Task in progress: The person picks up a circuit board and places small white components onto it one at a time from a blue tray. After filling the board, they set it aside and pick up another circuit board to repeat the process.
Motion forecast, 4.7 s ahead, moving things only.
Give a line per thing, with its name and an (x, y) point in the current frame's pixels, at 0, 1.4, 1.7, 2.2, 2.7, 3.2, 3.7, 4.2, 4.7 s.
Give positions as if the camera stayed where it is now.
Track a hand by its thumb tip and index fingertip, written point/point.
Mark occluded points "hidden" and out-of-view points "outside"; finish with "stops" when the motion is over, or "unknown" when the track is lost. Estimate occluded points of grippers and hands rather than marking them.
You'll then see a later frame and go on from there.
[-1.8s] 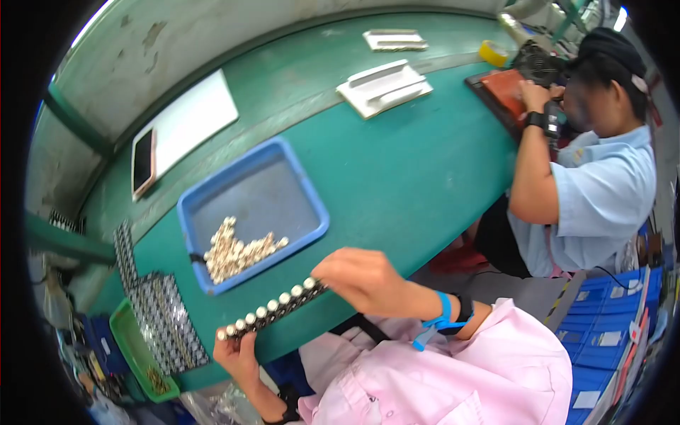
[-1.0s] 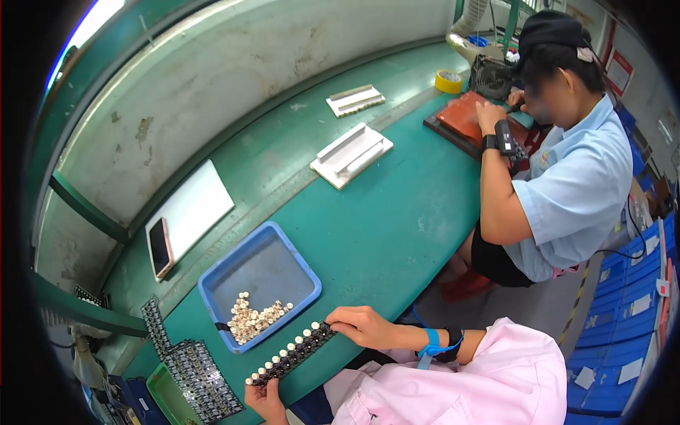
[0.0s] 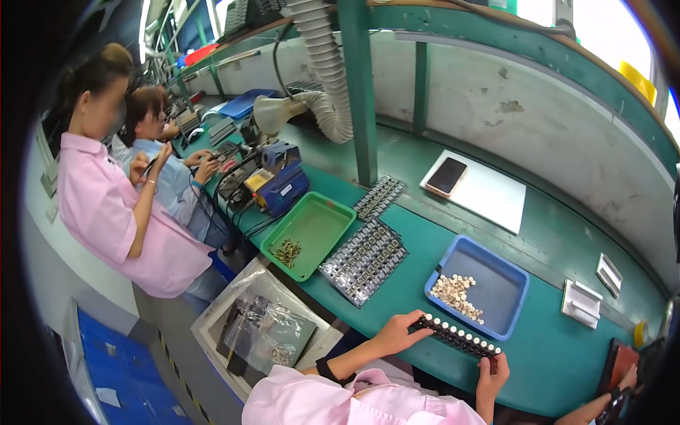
black circuit board panel: (457, 338) (473, 327) (471, 331) (467, 338) (461, 330) (466, 323) (467, 324) (454, 336) (443, 344)
left hand: (431, 331)/(425, 321) (440, 322)/(438, 311) (438, 326)/(436, 315) (435, 330)/(434, 317) (427, 325)/(426, 311) (439, 315)/(436, 301) (434, 318)/(433, 301) (419, 324)/(417, 310) (403, 330)/(408, 321)
right hand: (486, 359)/(488, 357) (501, 346)/(501, 349) (497, 350)/(500, 347) (488, 357)/(495, 349) (487, 350)/(491, 344) (485, 345)/(494, 332) (488, 347)/(493, 338) (478, 360)/(482, 356) (477, 365)/(483, 362)

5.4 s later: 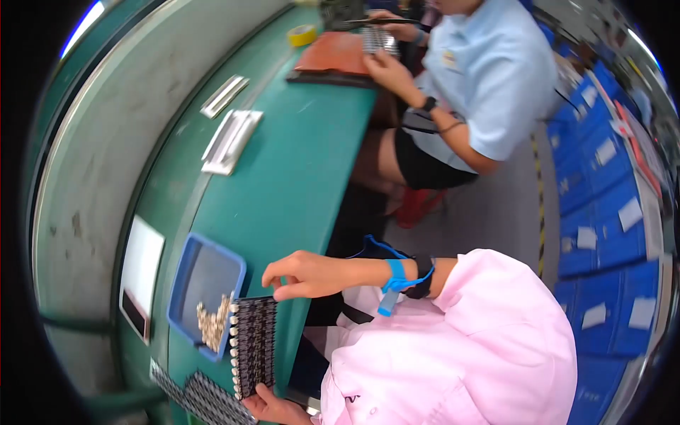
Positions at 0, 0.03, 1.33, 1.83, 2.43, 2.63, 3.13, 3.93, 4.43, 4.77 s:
black circuit board panel: (254, 346) (251, 339) (248, 265) (218, 291) (249, 229) (260, 212) (225, 210) (184, 271) (187, 265) (187, 265)
left hand: (259, 379)/(250, 375) (254, 377)/(245, 372) (228, 324)/(223, 318) (202, 332)/(204, 332) (238, 278)/(241, 284) (251, 257)/(255, 263) (218, 255)/(220, 260) (179, 302)/(180, 305) (176, 291)/(177, 296) (176, 292)/(177, 298)
right hand: (288, 295)/(278, 284) (286, 290)/(278, 279) (283, 252)/(288, 251) (282, 258)/(273, 244) (335, 270)/(331, 271) (342, 271)/(338, 272) (338, 234)/(333, 236) (271, 277)/(269, 276) (268, 281)/(246, 274) (276, 277)/(248, 266)

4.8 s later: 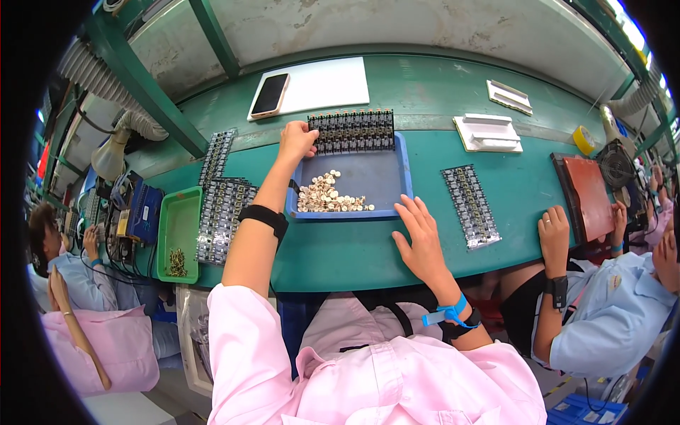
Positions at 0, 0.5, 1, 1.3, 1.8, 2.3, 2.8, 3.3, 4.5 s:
black circuit board panel: (352, 133) (352, 136) (352, 136) (352, 135) (358, 148) stops
left hand: (317, 132)/(311, 135) (317, 134)/(314, 141) (316, 136)/(314, 145) (315, 134)/(309, 134) (330, 185)/(331, 182) (432, 343)/(427, 320) (419, 336)/(415, 324) (413, 335)/(411, 331) (432, 330)/(426, 323)
right hand: (401, 235)/(401, 206) (404, 236)/(401, 208) (404, 237)/(401, 207) (404, 234)/(402, 206) (407, 230)/(406, 209) (415, 220)/(406, 218) (370, 228)/(365, 224) (345, 266)/(337, 263) (391, 237)/(380, 237)

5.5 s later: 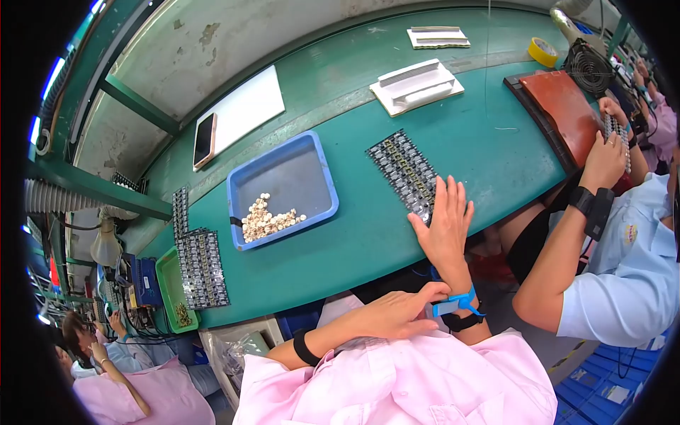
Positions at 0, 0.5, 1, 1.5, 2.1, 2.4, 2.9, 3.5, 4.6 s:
black circuit board panel: (407, 175) (407, 175) (407, 175) (413, 173) (281, 272) (298, 272) (292, 277) (288, 273) (287, 268)
left hand: (434, 329)/(446, 291) (403, 327)/(417, 285) (314, 324)/(317, 301) (299, 317)/(298, 296) (271, 284)/(262, 266) (261, 289)/(257, 279) (258, 290)/(256, 283) (256, 285)/(254, 278) (254, 279)/(251, 271)
right hand: (418, 216)/(444, 180) (416, 218)/(433, 163) (426, 216)/(441, 159) (438, 184)/(448, 164) (316, 261)/(308, 258) (312, 212)/(306, 207) (310, 215)/(305, 206) (298, 204)/(297, 198) outside

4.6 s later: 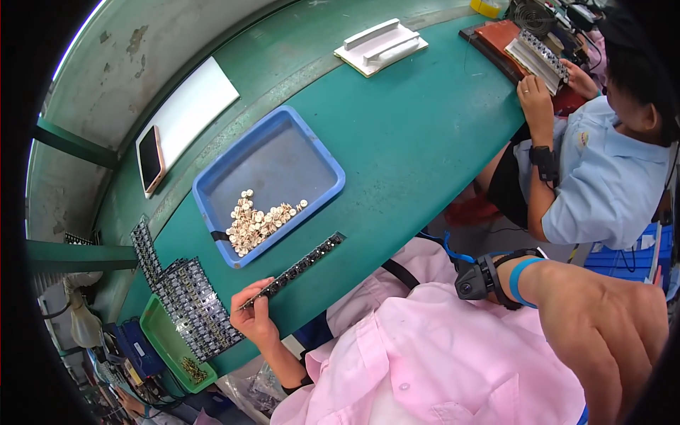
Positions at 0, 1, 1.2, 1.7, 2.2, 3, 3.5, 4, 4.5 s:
black circuit board panel: (294, 271) (307, 252) (304, 250) stops
small white round component: hidden (350, 197) (340, 206) (338, 204) (339, 205) (339, 202) (340, 204) (342, 208) (341, 203)
left hand: (263, 297)/(256, 291) (277, 279)/(269, 272) stops
right hand: (611, 368)/(599, 377) (356, 196)/(350, 194) (350, 202)/(342, 197) (350, 201)/(337, 199) stops

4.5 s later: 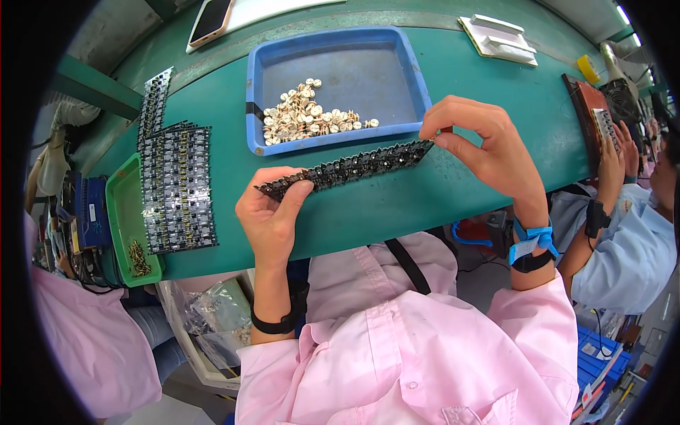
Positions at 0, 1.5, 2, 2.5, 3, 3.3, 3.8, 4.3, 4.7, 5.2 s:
black circuit board panel: (346, 170) (347, 172) (326, 192) (329, 185) (341, 172) (343, 170) (341, 166) (342, 163) (347, 156) (339, 156)
small white round component: (435, 137) (431, 144) (399, 163) (401, 156) (416, 143) (418, 138) (414, 128) (416, 120) (421, 107) (419, 109)
small white round component: hidden hidden hidden (365, 93) (441, 86) (450, 104) (432, 103) hidden hidden hidden
left hand: (307, 183)/(294, 171) (302, 185)/(289, 176) (280, 212)/(270, 201) (285, 203)/(271, 191) (299, 188)/(284, 176) (299, 179)/(287, 170) (299, 175)/(288, 169) (301, 179)/(288, 172) (296, 169)/(280, 158) (301, 170)/(284, 161)
right hand: (443, 142)/(435, 134) (441, 140)/(433, 131) (370, 114)/(370, 110) (374, 93)/(370, 87) (448, 87)/(444, 83) (458, 106)/(453, 100) (443, 104)/(434, 98) (440, 264)/(434, 261) (391, 246)/(386, 244) (403, 266)/(407, 267)

